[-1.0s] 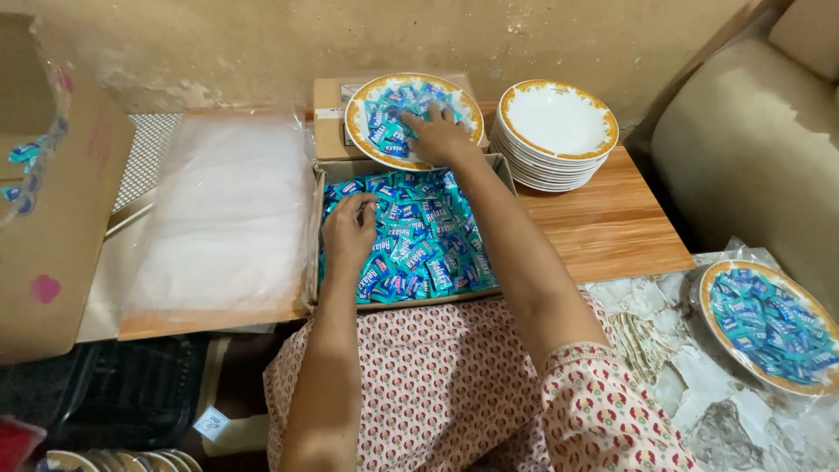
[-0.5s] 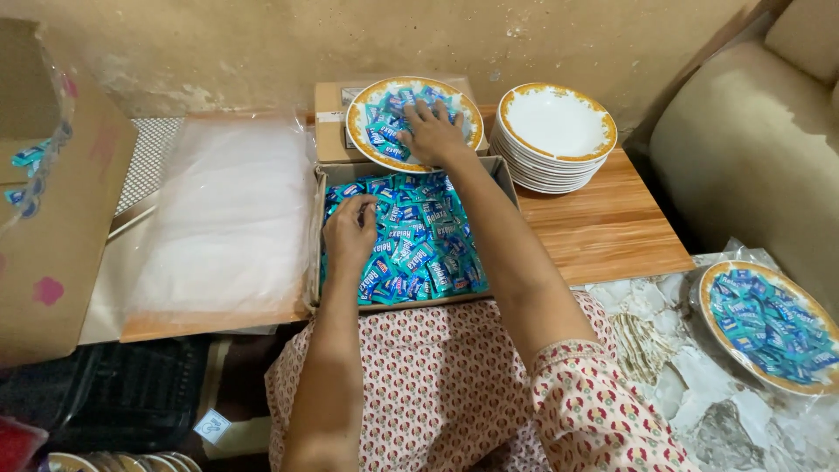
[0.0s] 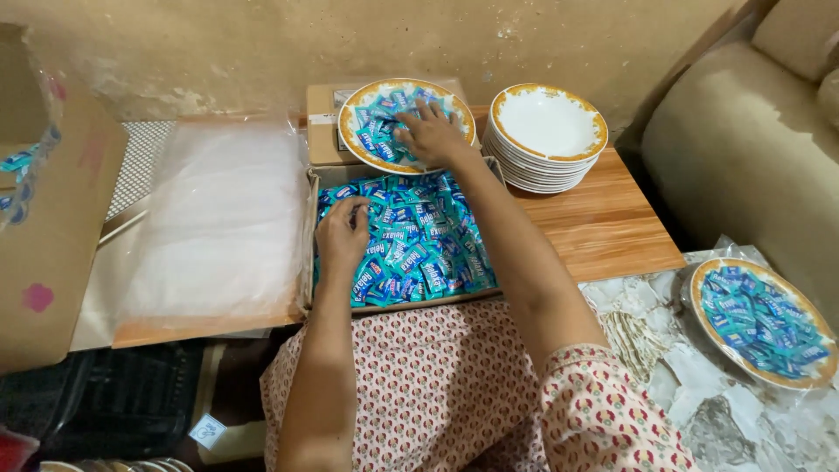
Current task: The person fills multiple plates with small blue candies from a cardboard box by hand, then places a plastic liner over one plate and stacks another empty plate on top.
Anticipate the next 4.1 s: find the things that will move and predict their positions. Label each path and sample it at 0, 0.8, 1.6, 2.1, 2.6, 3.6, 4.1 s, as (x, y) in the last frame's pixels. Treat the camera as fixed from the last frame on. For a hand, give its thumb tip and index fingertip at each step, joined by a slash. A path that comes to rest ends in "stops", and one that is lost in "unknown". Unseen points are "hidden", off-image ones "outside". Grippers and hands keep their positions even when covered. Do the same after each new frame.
blue wrapped candy: hidden hidden (465, 228) (463, 192) hidden hidden hidden
blue wrapped candy: hidden hidden hidden hidden hidden (356, 224) (367, 190)
blue wrapped candy: hidden hidden hidden hidden hidden (474, 210) (464, 186)
left hand: (362, 212)/(369, 204) (384, 237)/(378, 221) (379, 226)/(375, 222) (357, 195)/(359, 190) (371, 212)/(366, 195) (357, 225)/(365, 217) (357, 191)/(356, 180)
right hand: (398, 130)/(397, 119) (466, 234)/(461, 217) (463, 235)/(465, 227) (468, 195)/(467, 184) (469, 211)/(465, 193) (482, 209)/(467, 189) (475, 188)/(470, 171)

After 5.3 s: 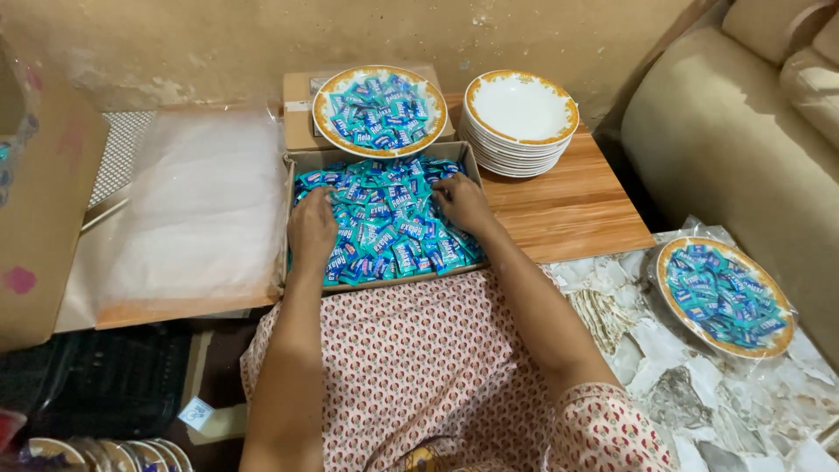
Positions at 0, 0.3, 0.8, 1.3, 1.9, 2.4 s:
left hand: (326, 202)/(334, 194) (323, 199)/(333, 191) (322, 198)/(332, 192) (319, 193)/(330, 184) (327, 163)/(327, 154) (343, 212)/(338, 196)
right hand: (437, 195)/(433, 188) (437, 200)/(429, 187) (449, 173)/(446, 160) (450, 180)/(444, 167) (443, 164)/(432, 157) (436, 205)/(430, 184)

